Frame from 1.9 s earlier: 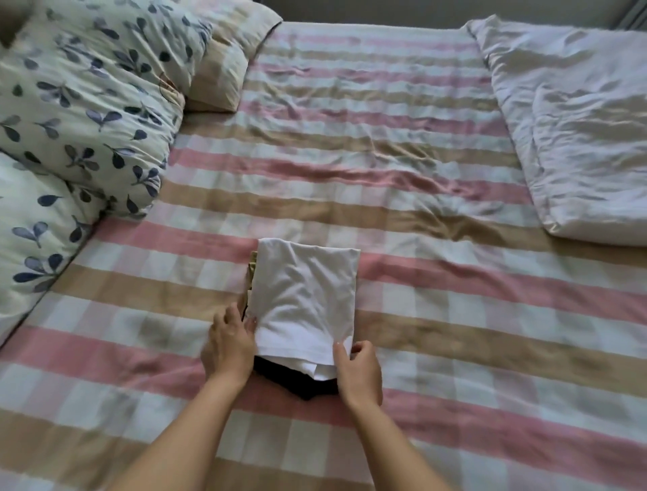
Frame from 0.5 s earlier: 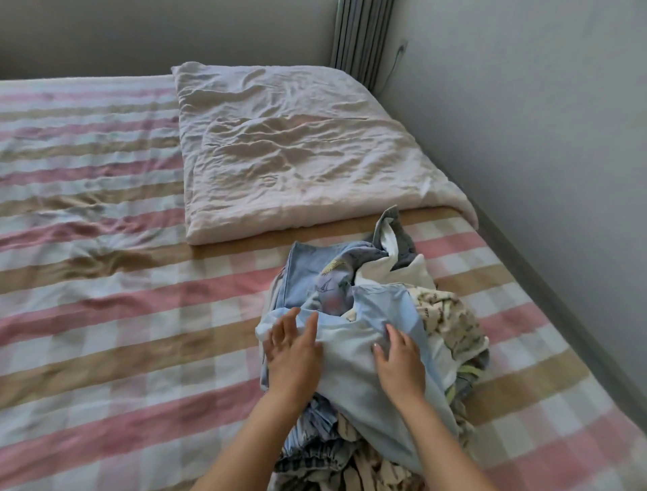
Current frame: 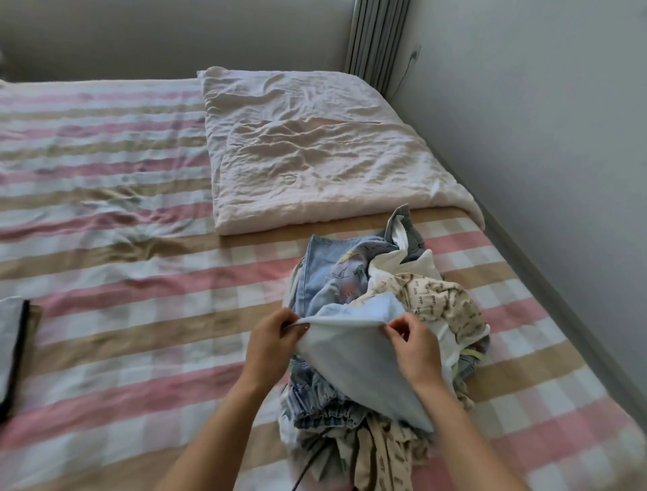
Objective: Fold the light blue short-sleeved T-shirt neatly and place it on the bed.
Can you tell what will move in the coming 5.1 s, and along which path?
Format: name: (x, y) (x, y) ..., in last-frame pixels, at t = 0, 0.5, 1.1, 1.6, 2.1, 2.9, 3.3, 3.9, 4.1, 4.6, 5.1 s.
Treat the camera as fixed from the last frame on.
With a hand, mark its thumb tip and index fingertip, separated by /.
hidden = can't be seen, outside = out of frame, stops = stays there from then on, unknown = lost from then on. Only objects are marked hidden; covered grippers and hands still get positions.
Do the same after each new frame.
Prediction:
light blue short-sleeved T-shirt: (354, 359) outside outside outside outside outside outside hidden outside outside outside
left hand: (303, 324)/(302, 332) outside outside outside (86, 405)/(95, 377) outside outside unknown
right hand: (384, 325)/(387, 329) (86, 342)/(95, 350) (63, 474)/(56, 467) (130, 464)/(153, 447) (218, 433)/(229, 425) (108, 357)/(111, 369) (48, 455)/(33, 479) outside (44, 458)/outside (174, 375)/(183, 380) (192, 407)/(189, 399)

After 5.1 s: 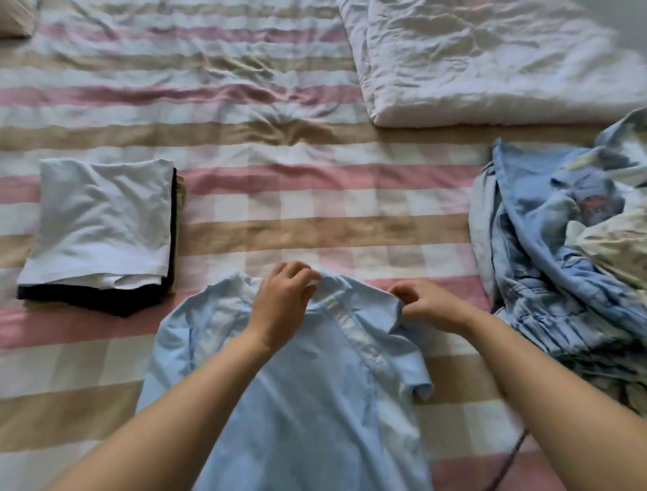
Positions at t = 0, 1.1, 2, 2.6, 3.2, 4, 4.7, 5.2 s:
light blue short-sleeved T-shirt: (298, 400) (323, 411) (288, 403) (274, 440) (298, 471) (310, 488) (340, 417) (294, 382)
left hand: (309, 286)/(315, 277) (377, 315)/(375, 279) (134, 362)/(135, 371) (132, 430)/(127, 411) outside (249, 475)/(253, 457) (394, 280)/(389, 276) (442, 299)/(444, 280)
right hand: (397, 319)/(382, 309) (424, 315)/(446, 281) (212, 286)/(216, 280) (328, 372)/(331, 345) outside (438, 429)/(431, 420) (451, 304)/(455, 310) (444, 353)/(455, 373)

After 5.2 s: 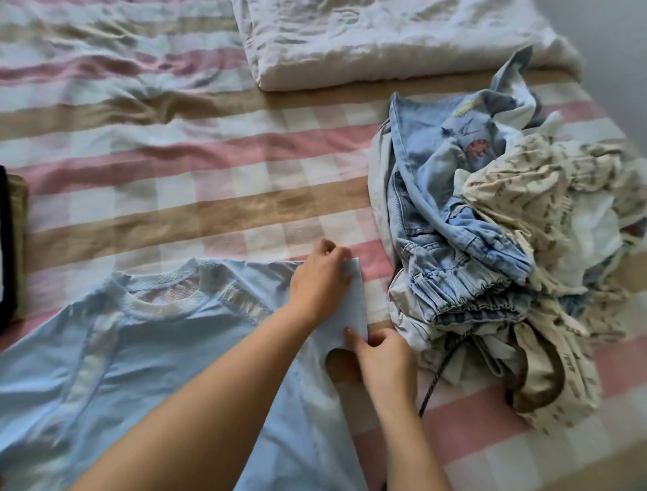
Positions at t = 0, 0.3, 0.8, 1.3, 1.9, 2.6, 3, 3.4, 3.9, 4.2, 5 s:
light blue short-sleeved T-shirt: (172, 395) (219, 439) (185, 457) (179, 463) (146, 456) (121, 466) (85, 475) (176, 452) (187, 417) (190, 403) outside
left hand: (343, 270)/(346, 250) (332, 264)/(339, 261) (219, 310)/(242, 300) (215, 319)/(217, 284) outside outside outside (116, 367)/(101, 322) (78, 321)/(53, 325) (78, 295)/(69, 297) outside
right hand: (347, 327)/(360, 346) (352, 331)/(364, 320) (272, 370)/(275, 343) (241, 401)/(245, 366) (4, 374)/outside outside (47, 353)/(40, 345) (133, 364)/(121, 332) (266, 267)/(277, 271) (261, 243)/(269, 243) outside

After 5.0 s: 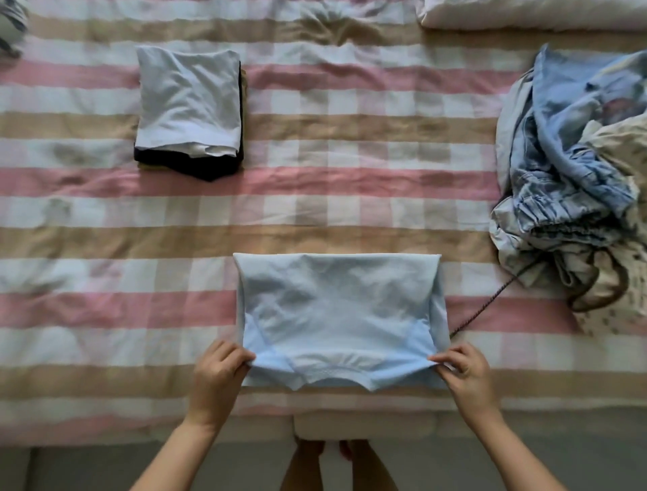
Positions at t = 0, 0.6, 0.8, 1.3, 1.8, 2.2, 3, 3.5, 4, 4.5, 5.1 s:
light blue short-sleeved T-shirt: (340, 319) (342, 322) (343, 321) (352, 317) (351, 327) (284, 325) (275, 322) (183, 153) (171, 57) (187, 94) (186, 95)
left hand: (249, 355)/(248, 362) (282, 347)/(280, 318) (310, 320)/(305, 299) (456, 289)/(429, 273) (371, 268)/(375, 259) (248, 287)/(249, 278) (245, 349)/(246, 345) (139, 160)/(146, 157) (134, 76)/(133, 67) (148, 139)/(140, 132) (370, 166)/(377, 154)
right hand: (431, 369)/(427, 360) (429, 350)/(448, 340) (418, 351)/(447, 335) (414, 372)/(425, 375) (367, 384)/(373, 375) (255, 394)/(250, 390) (316, 351)/(315, 355) (240, 128)/(238, 133) (213, 72)/(213, 72) (225, 140)/(240, 139) (431, 193)/(430, 186)

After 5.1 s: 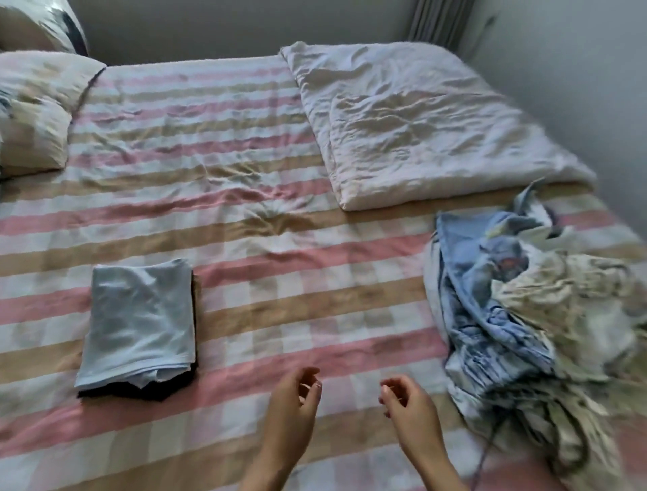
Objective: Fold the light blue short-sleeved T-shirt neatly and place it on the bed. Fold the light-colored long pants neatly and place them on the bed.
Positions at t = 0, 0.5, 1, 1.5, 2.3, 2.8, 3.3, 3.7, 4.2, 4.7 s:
cream patterned long pants: (556, 289) (556, 289) (552, 298) (575, 341) (342, 487) (348, 483) outside outside outside (331, 387)
left hand: (318, 384)/(322, 372) (534, 343)/(534, 336) (541, 336)/(548, 313) (511, 378)/(502, 341) outside outside outside unknown
right hand: (381, 394)/(378, 394) (564, 364)/(560, 363) (548, 334)/(547, 342) (502, 369)/(501, 379) (342, 490)/(329, 481) outside outside (353, 455)/(330, 383) outside unknown

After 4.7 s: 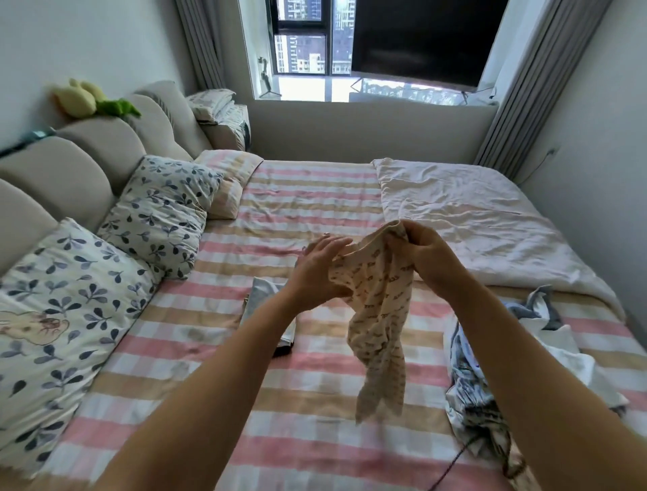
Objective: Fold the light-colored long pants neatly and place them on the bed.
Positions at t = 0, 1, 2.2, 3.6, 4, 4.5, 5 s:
cream patterned long pants: (379, 309) (378, 292) (376, 294) (372, 300) (376, 303) (373, 295) (365, 221)
left hand: (354, 294)/(349, 245) (345, 221)/(344, 224) (316, 243)/(320, 242) (354, 250)/(372, 231) (357, 250)/(362, 235) (361, 222)/(350, 221) (351, 164)/(348, 154)
right hand: (386, 236)/(377, 237) (433, 225)/(434, 217) (443, 206)/(432, 199) (403, 249)/(398, 243) (406, 240)/(401, 230) (413, 225)/(407, 216) (401, 162)/(395, 153)

